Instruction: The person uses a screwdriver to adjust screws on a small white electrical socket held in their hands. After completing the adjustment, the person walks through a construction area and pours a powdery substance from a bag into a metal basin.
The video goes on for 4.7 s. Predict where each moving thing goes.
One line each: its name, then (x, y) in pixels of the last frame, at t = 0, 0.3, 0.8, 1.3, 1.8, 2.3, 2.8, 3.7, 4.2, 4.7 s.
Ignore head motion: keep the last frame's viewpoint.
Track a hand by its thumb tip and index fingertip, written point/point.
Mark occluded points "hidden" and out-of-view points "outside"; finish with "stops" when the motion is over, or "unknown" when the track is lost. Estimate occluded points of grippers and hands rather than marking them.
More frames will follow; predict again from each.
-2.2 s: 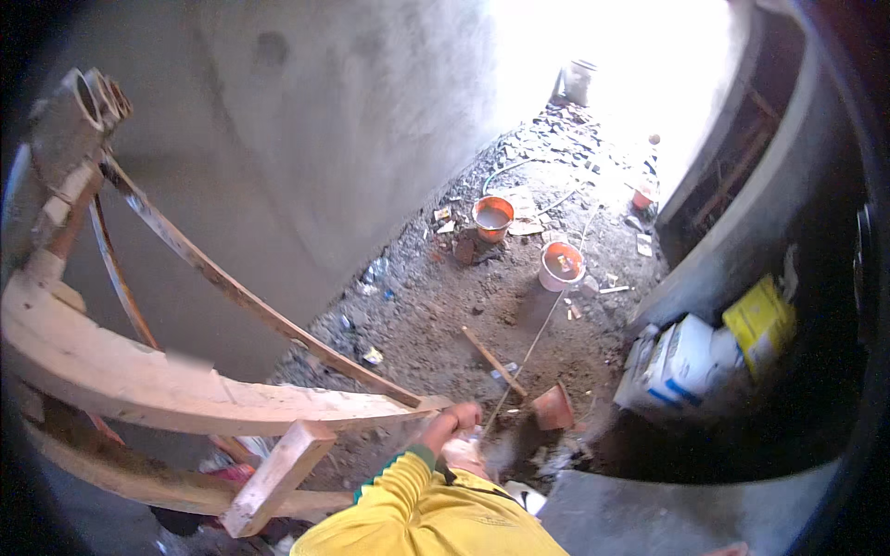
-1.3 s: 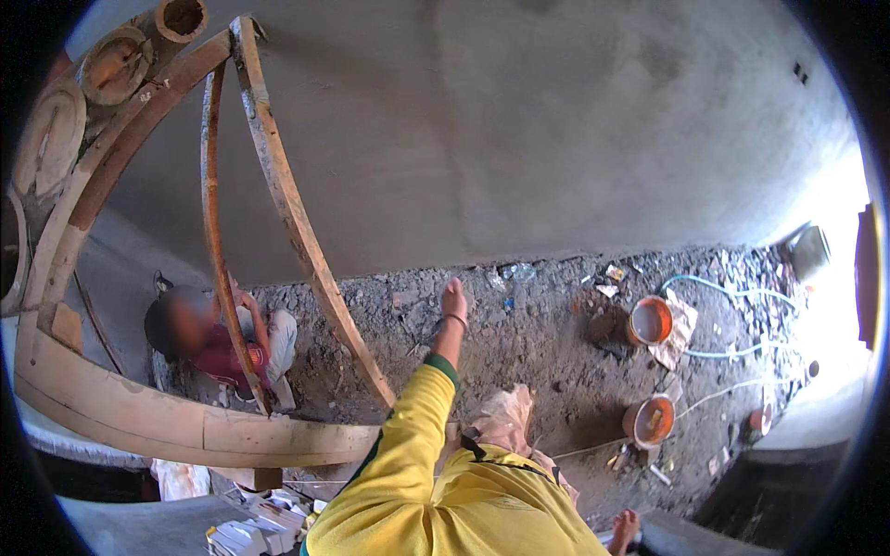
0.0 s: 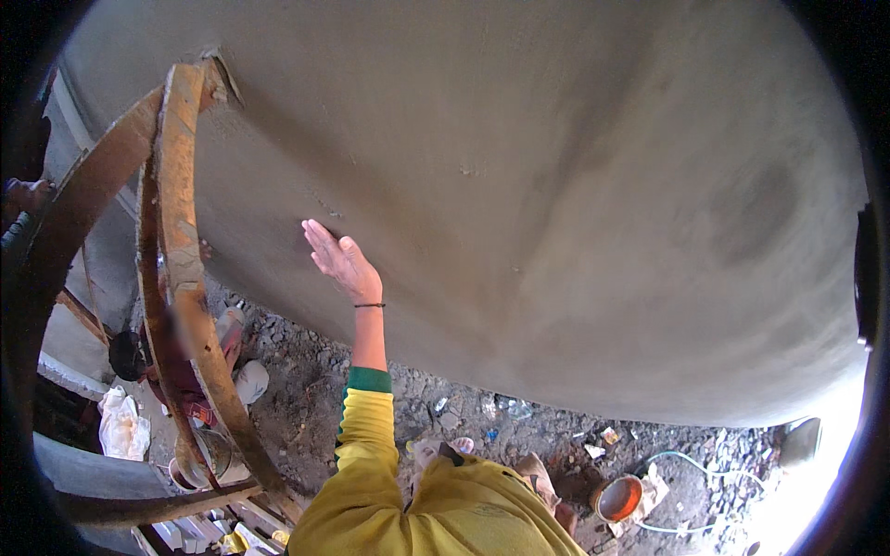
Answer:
left hand: (342, 243)/(309, 228) (315, 276)/(340, 240) (430, 378)/(427, 382) (583, 410)/(582, 411) (603, 457)/(601, 459) (701, 490)/(701, 489) (674, 522)/(669, 519) (719, 521)/(715, 517) (757, 502)/(755, 500) (744, 518)/(740, 519)
right hand: (564, 502)/(559, 505) (552, 509)/(545, 513) (521, 548)/(507, 547) outside outside outside outside outside outside outside

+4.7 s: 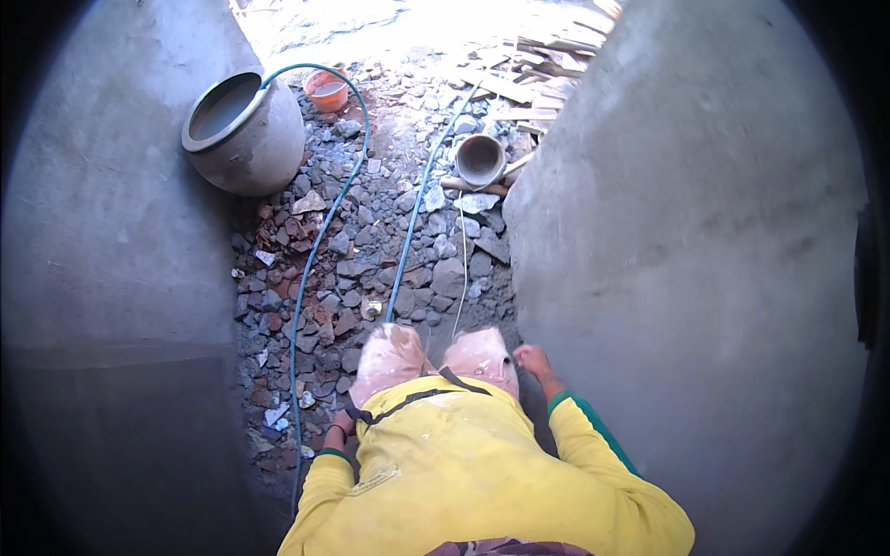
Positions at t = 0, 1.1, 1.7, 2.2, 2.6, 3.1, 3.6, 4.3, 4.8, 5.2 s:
left hand: (349, 404)/(352, 411) (362, 121)/(349, 134) (355, 56)/(352, 62) outside outside outside outside outside outside outside
right hand: (516, 357)/(512, 356) (464, 139)/(462, 142) (494, 31)/(490, 31) (487, 21)/(483, 22) outside (531, 9)/(533, 14) (548, 2)/(546, 4) (628, 24)/(625, 25) (643, 56)/(646, 62) (638, 36)/(639, 40)

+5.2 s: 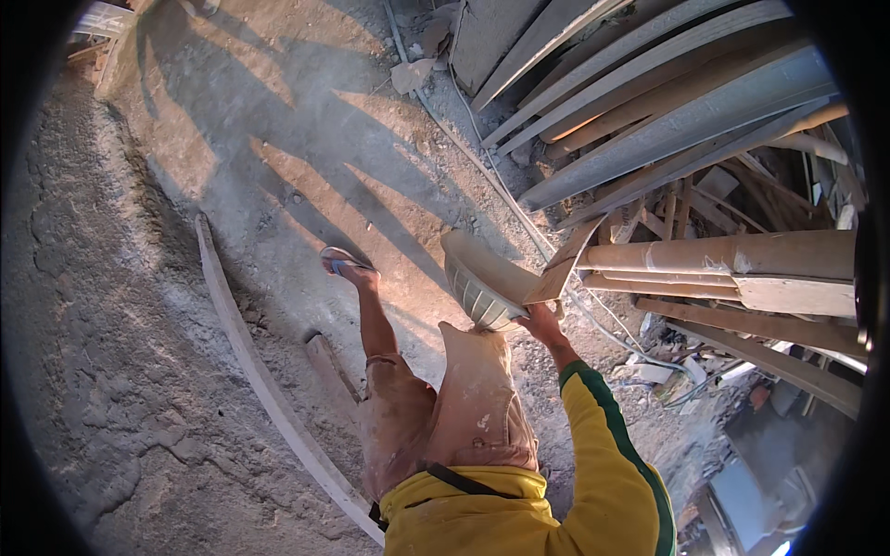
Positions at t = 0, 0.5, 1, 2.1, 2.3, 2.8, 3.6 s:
beige plastic scoop basin: (487, 281) (326, 167) outside outside outside outside outside
left hand: (377, 486)/(382, 486) (204, 229)/(212, 229) (168, 74)/(171, 71) unknown
right hand: (516, 320)/(522, 304) (311, 241)/(325, 232) (176, 69)/(182, 46) outside outside outside outside

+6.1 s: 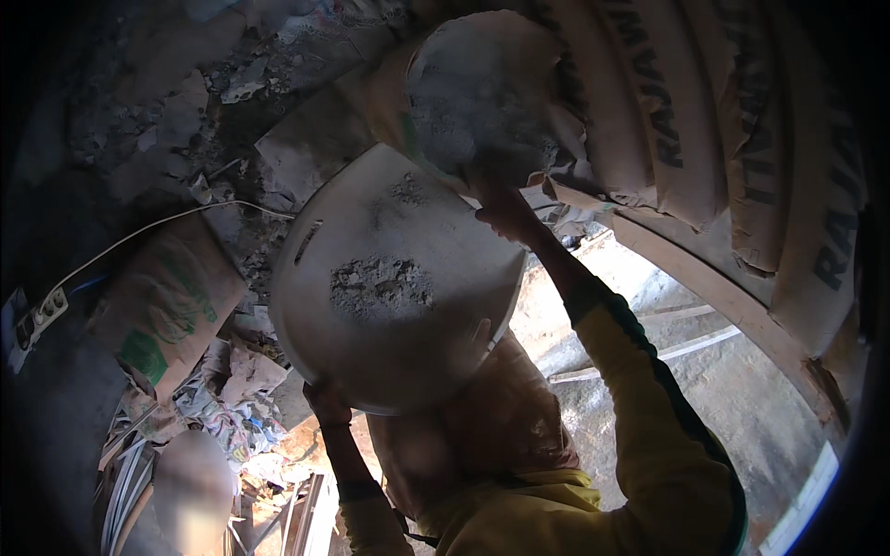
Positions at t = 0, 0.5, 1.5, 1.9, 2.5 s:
beige plastic scoop basin: (394, 289) (386, 287) (404, 272) (403, 277) (375, 291)
small metal trowel: hidden hidden (475, 307) (509, 143) hidden
left hand: (340, 381)/(328, 367) (336, 391)/(333, 383) (351, 375)/(339, 361) (350, 377)/(335, 359) (331, 401)/(323, 386)
right hand: (483, 210)/(479, 190) (450, 192)/(451, 185) (484, 332)/(485, 294) (538, 194)/(534, 170) (445, 178)/(439, 148)

